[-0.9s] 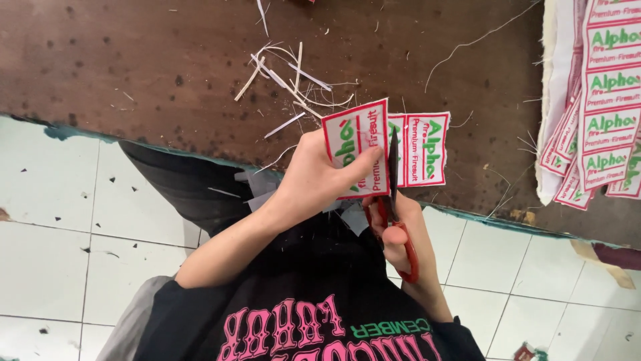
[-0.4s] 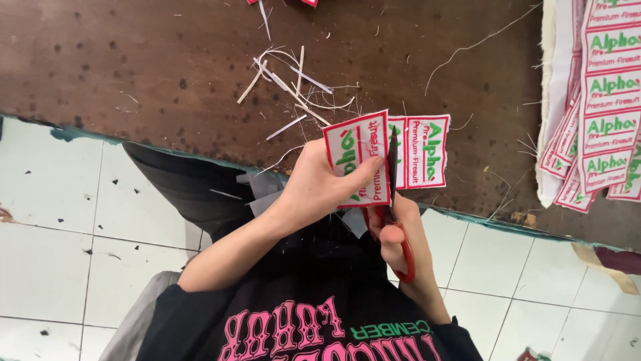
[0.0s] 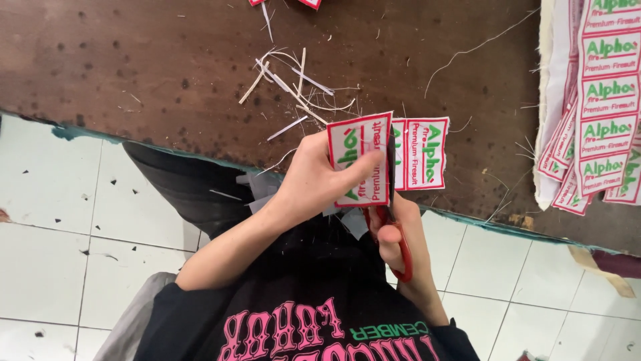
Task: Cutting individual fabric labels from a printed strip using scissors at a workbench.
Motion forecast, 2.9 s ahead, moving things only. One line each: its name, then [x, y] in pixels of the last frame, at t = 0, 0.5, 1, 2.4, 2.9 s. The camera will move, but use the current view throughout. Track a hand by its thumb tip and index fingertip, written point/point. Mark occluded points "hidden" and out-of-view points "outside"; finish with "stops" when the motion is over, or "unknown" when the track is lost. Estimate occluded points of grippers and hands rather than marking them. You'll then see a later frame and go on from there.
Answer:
red-handled scissors: [392, 206] [391, 206] [388, 204] [392, 198] [428, 189]
single Alpha fabric label: [361, 160] [358, 162] [358, 167] [348, 190] [356, 191]
left hand: [377, 156]/[377, 148] [376, 156]/[375, 150] [374, 161]/[374, 154] [368, 171]/[365, 167] [346, 152]/[360, 162]
right hand: [391, 246]/[368, 225] [393, 247]/[368, 224] [391, 238]/[366, 224] [393, 225]/[356, 194] [399, 186]/[395, 184]

